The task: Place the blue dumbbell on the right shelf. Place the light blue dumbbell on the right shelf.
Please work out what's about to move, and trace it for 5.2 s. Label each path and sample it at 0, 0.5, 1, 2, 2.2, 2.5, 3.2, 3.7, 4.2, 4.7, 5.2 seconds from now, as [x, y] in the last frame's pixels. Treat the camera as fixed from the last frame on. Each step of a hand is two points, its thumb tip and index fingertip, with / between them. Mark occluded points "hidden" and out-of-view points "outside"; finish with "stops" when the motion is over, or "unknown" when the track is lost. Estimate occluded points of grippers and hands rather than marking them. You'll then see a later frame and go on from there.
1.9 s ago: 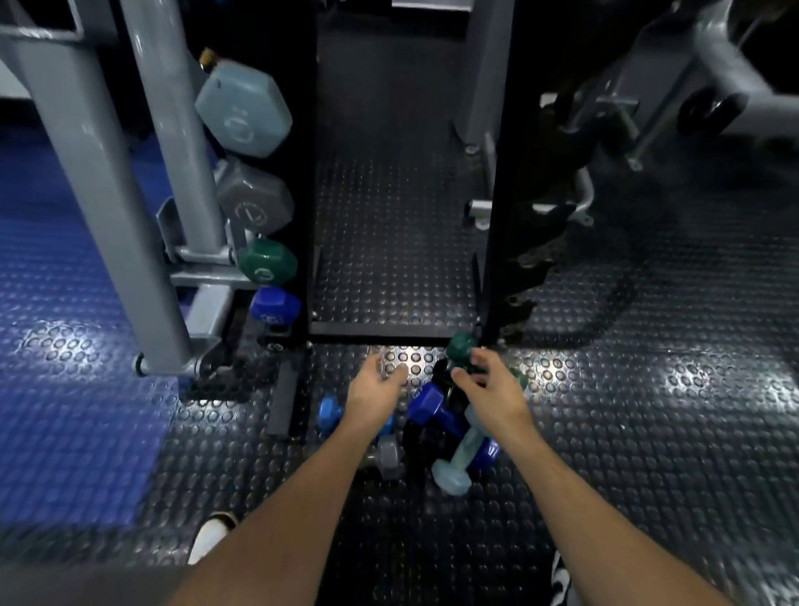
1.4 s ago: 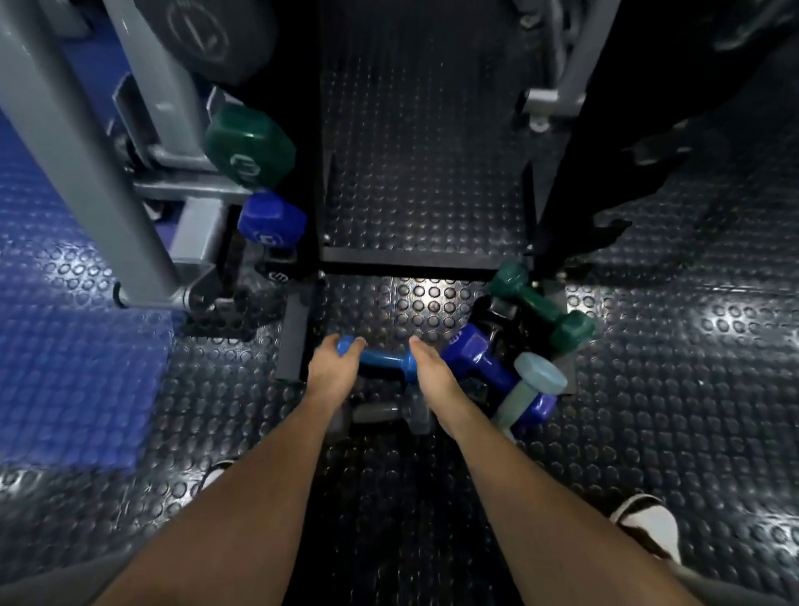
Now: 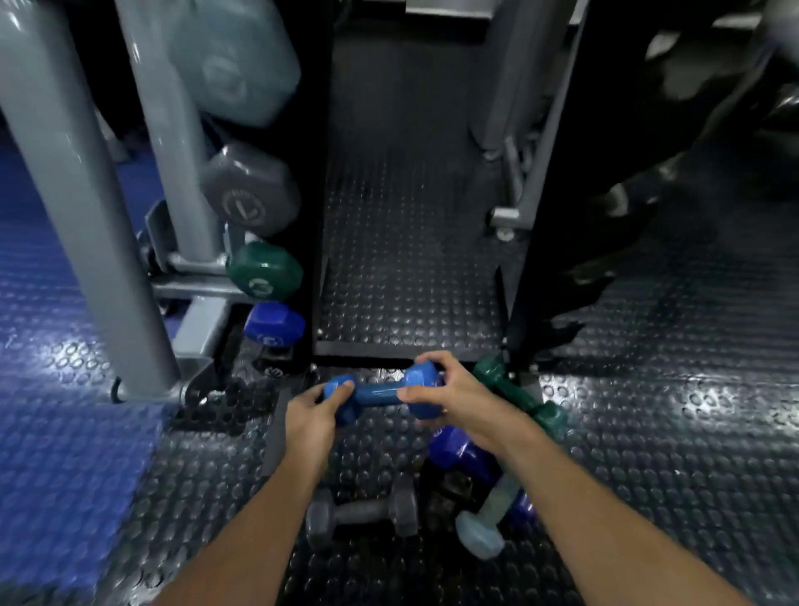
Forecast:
blue dumbbell: [381, 395] [622, 237] hidden outside outside outside outside stops
left hand: [349, 386]/[349, 387] [542, 191]/[537, 200] outside outside outside outside outside [501, 306]/[468, 293] [429, 452]/[445, 469] [463, 506]/[464, 530] [471, 516]/[467, 525]
right hand: [397, 398]/[412, 366] [658, 352]/[659, 268] unknown

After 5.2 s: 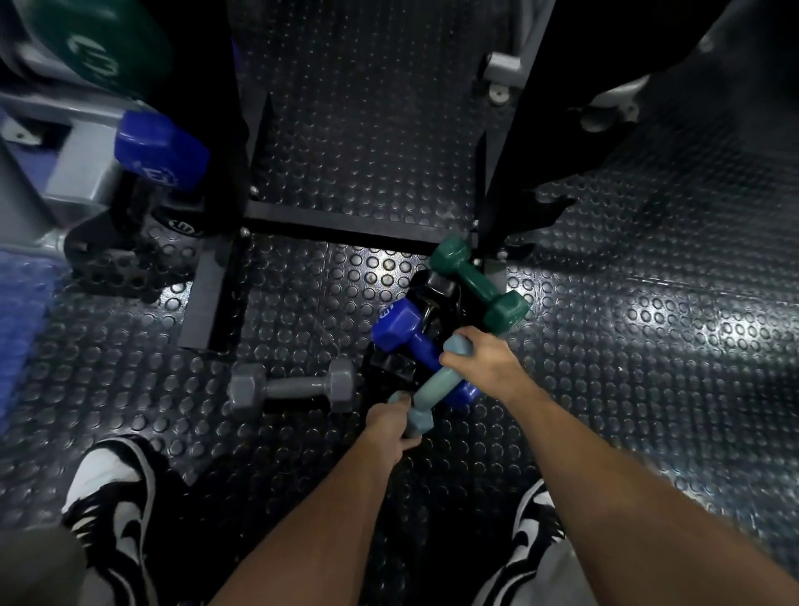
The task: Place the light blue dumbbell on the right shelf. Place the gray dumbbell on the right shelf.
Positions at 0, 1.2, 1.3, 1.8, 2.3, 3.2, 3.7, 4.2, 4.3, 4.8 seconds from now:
light blue dumbbell: [437, 386] outside hidden outside outside outside outside outside stops
left hand: [411, 398]/[406, 405] outside unknown

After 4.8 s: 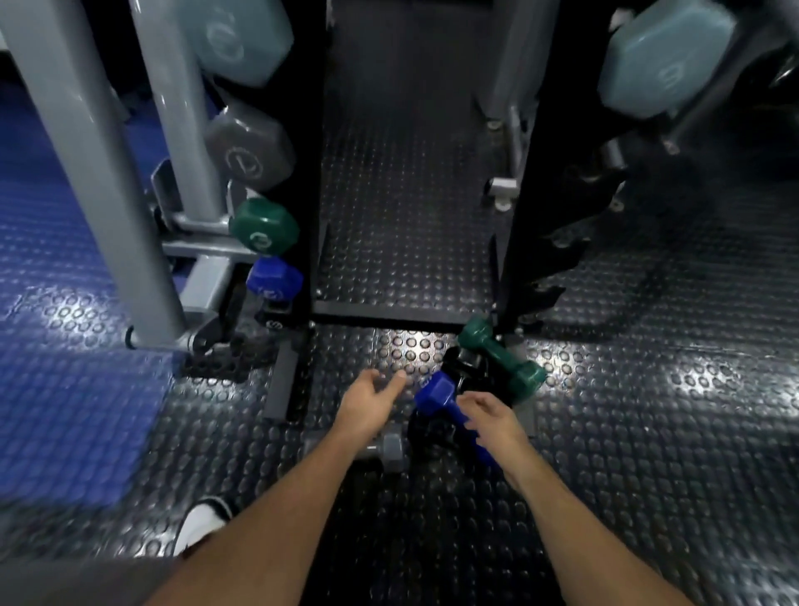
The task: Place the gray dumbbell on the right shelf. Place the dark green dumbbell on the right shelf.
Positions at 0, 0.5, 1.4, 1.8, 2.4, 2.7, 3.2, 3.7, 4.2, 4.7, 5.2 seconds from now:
gray dumbbell: [370, 451] [346, 447] [352, 439] [425, 388] [675, 240] [690, 155] [621, 150] [598, 181] [597, 183] [590, 181] [590, 181]
left hand: [403, 370]/[383, 372] [333, 418]/[306, 428] [335, 435]/[319, 439] [399, 380]/[379, 373] [628, 291]/[574, 265] [689, 222]/[626, 222] [683, 159]/[647, 167] [635, 143]/[603, 168] [627, 163]/[590, 198] [518, 302]/[493, 312] [497, 325]/[465, 323]
right hand: [458, 397]/[456, 399] [387, 436]/[398, 426] [383, 444]/[392, 441] [454, 382]/[478, 375] [705, 191]/[706, 213] [755, 60]/[729, 86] [670, 34]/[650, 69] [624, 88]/[634, 88] [656, 126]/[642, 124] [582, 346]/[573, 342] [537, 366]/[551, 364]

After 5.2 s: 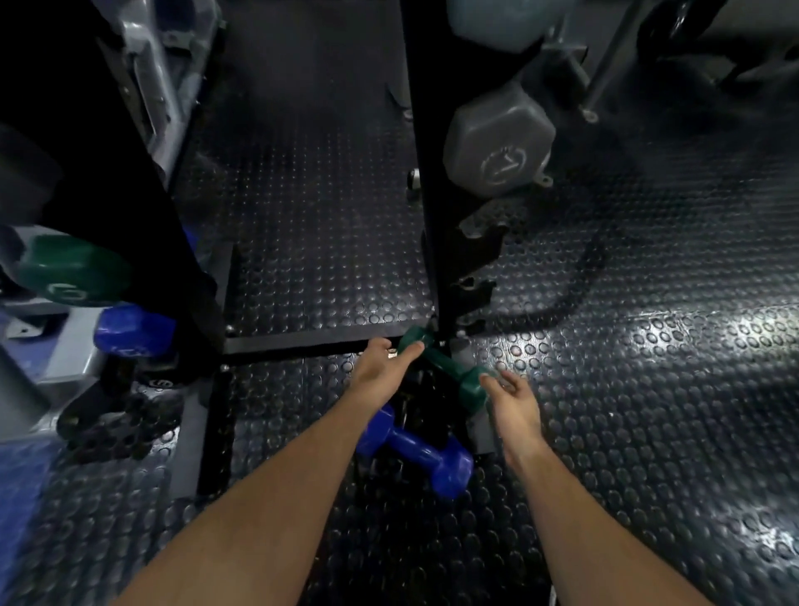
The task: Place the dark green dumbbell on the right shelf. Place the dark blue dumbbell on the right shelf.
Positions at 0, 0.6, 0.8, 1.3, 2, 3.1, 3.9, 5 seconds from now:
dark green dumbbell: [444, 365] [450, 364] [450, 364] [466, 345] [542, 242] [494, 237] [485, 235] [485, 238]
left hand: [423, 339]/[392, 340] [435, 350]/[425, 348] [432, 348]/[423, 348] [439, 324]/[421, 320] [540, 300]/[521, 293] [482, 216]/[497, 236] [487, 237]/[479, 258] [404, 433]/[373, 406]
right hand: [479, 377]/[496, 369] [455, 385]/[482, 372] [455, 384]/[483, 373] [493, 361]/[528, 329] [594, 160]/[574, 173] [502, 133]/[504, 144] [535, 166]/[514, 179] [449, 455]/[455, 466]

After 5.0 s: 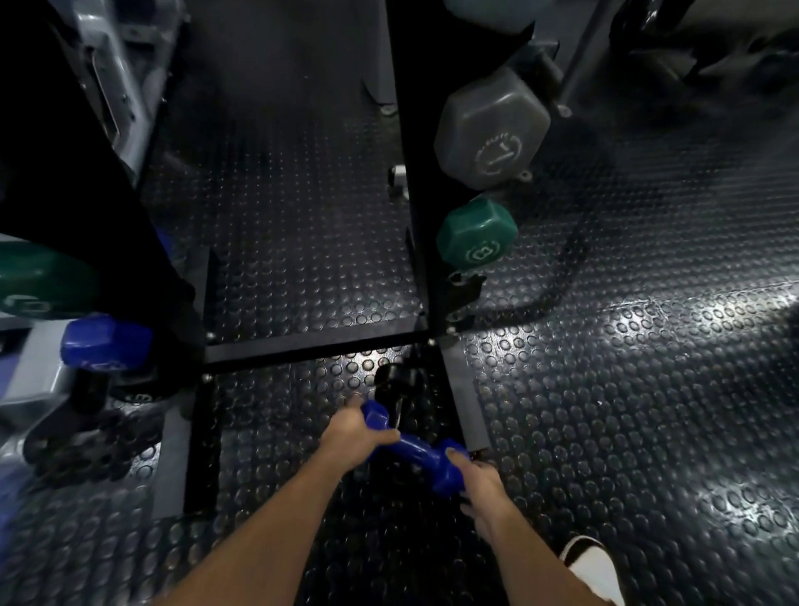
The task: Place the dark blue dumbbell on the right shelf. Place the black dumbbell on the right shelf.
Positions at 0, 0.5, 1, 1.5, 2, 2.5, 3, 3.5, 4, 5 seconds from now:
dark blue dumbbell: [413, 449] [414, 449] [437, 419] [503, 321] [498, 268] [476, 281] [474, 291] stops
black dumbbell: [396, 412] [396, 412] [396, 412] [396, 412] [396, 412] [396, 412] [396, 412] [396, 412] [396, 412] [415, 411]
left hand: [400, 435]/[366, 409] [395, 430]/[367, 407] [412, 412]/[382, 394] [485, 343]/[464, 349] [521, 293]/[503, 294] [492, 277]/[479, 284] [448, 287]/[471, 298] [442, 293]/[448, 309] [409, 429]/[360, 429] [440, 479]/[408, 454]
right hand: [446, 454]/[451, 465] [438, 459]/[445, 459] [470, 417]/[479, 420] [545, 273]/[532, 283] [486, 175]/[490, 201] [487, 184]/[478, 199] [488, 189]/[471, 212] [506, 203]/[482, 219] [440, 391]/[441, 394] [417, 409]/[420, 413]

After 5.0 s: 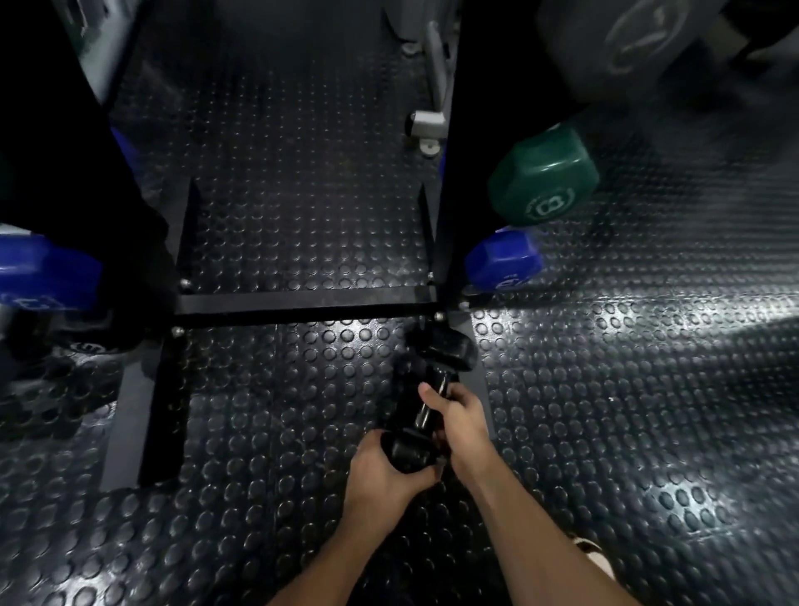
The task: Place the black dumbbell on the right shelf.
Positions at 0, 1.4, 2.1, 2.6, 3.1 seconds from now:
black dumbbell: [431, 397] [523, 304] [520, 298] [503, 299] [494, 299]
left hand: [442, 474]/[406, 440] [515, 296]/[499, 297] [502, 290]/[492, 301] [522, 291]/[463, 302] [511, 300]/[454, 306]
right hand: [420, 391]/[423, 395] [517, 273]/[501, 264] [504, 268]/[500, 258] [494, 272]/[493, 277] [496, 275]/[492, 279]

